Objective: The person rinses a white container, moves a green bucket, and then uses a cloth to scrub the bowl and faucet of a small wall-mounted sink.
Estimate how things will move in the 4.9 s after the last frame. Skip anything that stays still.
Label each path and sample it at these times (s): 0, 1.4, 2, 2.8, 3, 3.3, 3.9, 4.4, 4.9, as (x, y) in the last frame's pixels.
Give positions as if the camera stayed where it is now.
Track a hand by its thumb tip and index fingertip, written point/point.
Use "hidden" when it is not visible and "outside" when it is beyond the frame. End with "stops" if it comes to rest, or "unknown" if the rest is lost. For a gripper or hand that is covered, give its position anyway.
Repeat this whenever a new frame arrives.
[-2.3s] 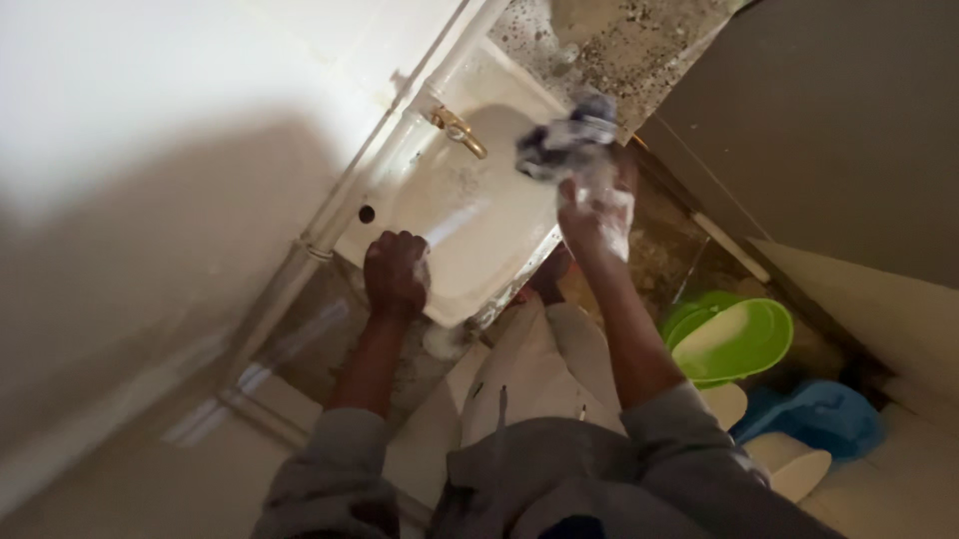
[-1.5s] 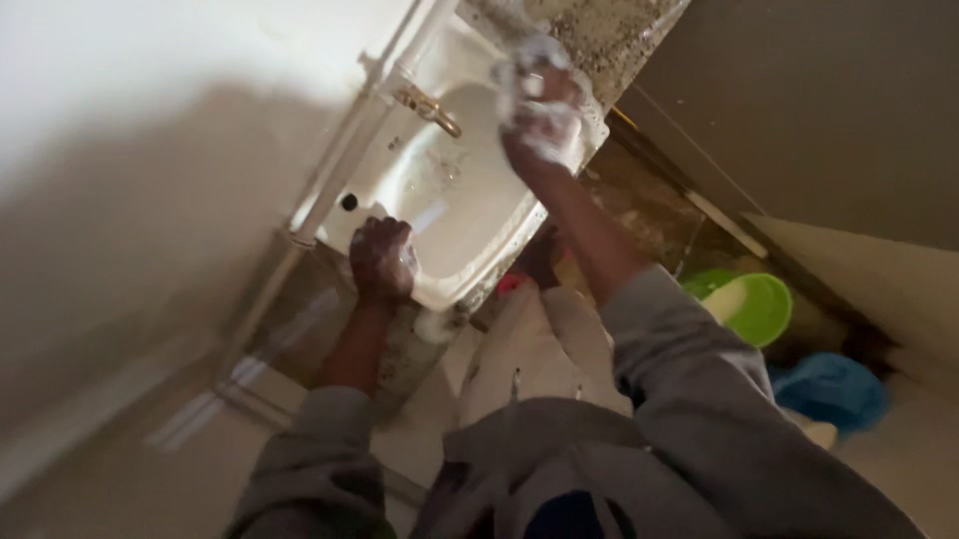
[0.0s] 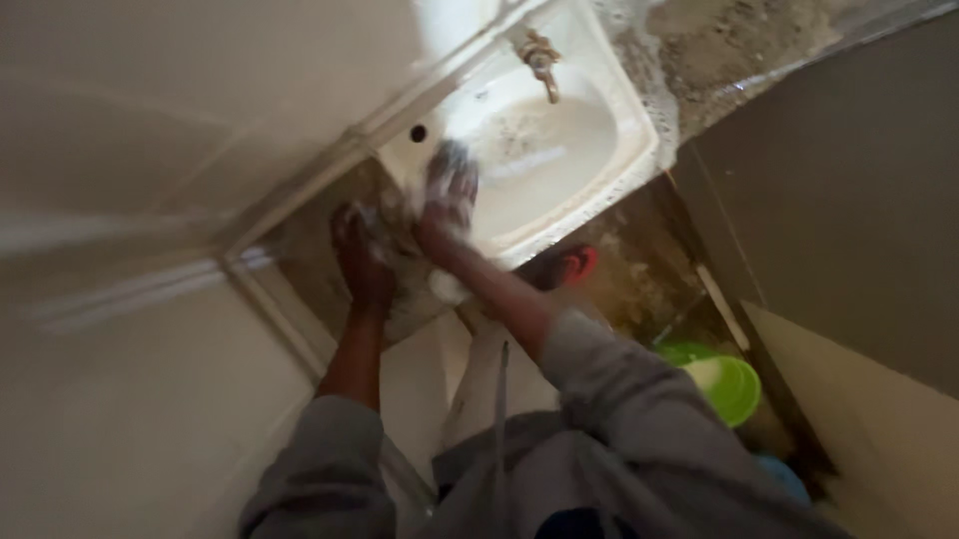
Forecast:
dark blue soapy cloth: (450, 168) (476, 130) (568, 47) (543, 118) (490, 158) (590, 122) (494, 188) (508, 155) (494, 161)
left hand: (382, 241)/(378, 214) (404, 269)/(395, 254) (411, 270)/(399, 250) (401, 256)/(383, 240) (404, 262)/(386, 241) (421, 263)/(383, 237) (409, 257)/(395, 239) (410, 256)/(394, 235) (416, 262)/(396, 237)
right hand: (421, 215)/(415, 177) (509, 137)/(489, 115) (547, 96)/(550, 48) (542, 145)/(559, 140) (491, 188)/(499, 178) (583, 161)/(587, 141) (503, 203)/(486, 178) (517, 161)/(502, 135) (509, 162)/(499, 138)

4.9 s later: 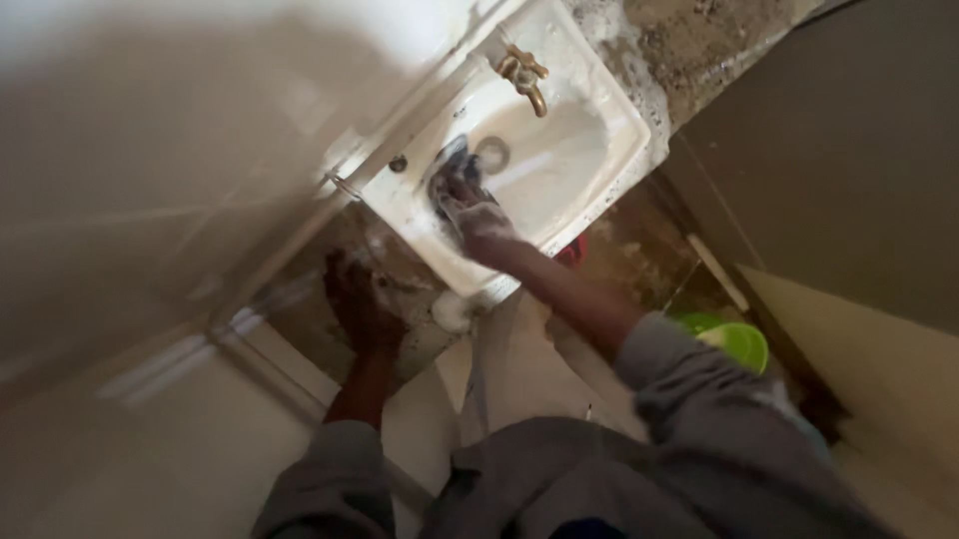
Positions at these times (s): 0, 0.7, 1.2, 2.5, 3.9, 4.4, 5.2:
dark blue soapy cloth: (453, 175) (590, 109) hidden (486, 241) (588, 264) (660, 259) (717, 27)
left hand: (383, 288)/(358, 264) (370, 281)/(356, 259) (374, 269)/(359, 252) (412, 274)/(410, 262) (544, 254)/(533, 223) (555, 260)/(530, 243) outside
right hand: (468, 175)/(455, 152) (570, 144)/(580, 97) unknown

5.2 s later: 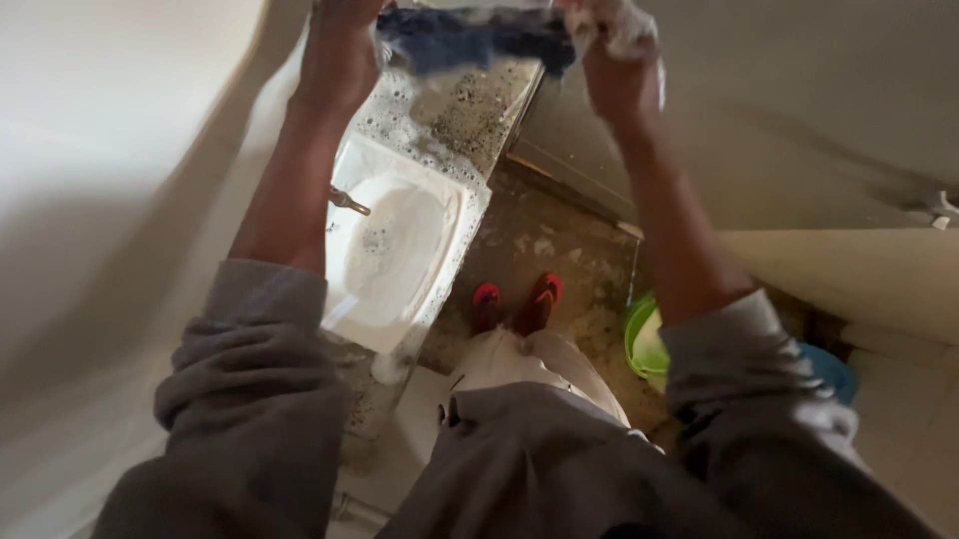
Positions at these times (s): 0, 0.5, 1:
dark blue soapy cloth: (472, 40) (433, 73) (350, 111)
left hand: (357, 23)/outside (354, 61)/(356, 54) (531, 290)/(538, 266)
right hand: (594, 31)/(596, 38) (517, 115)/(519, 115) (567, 305)/(570, 292)

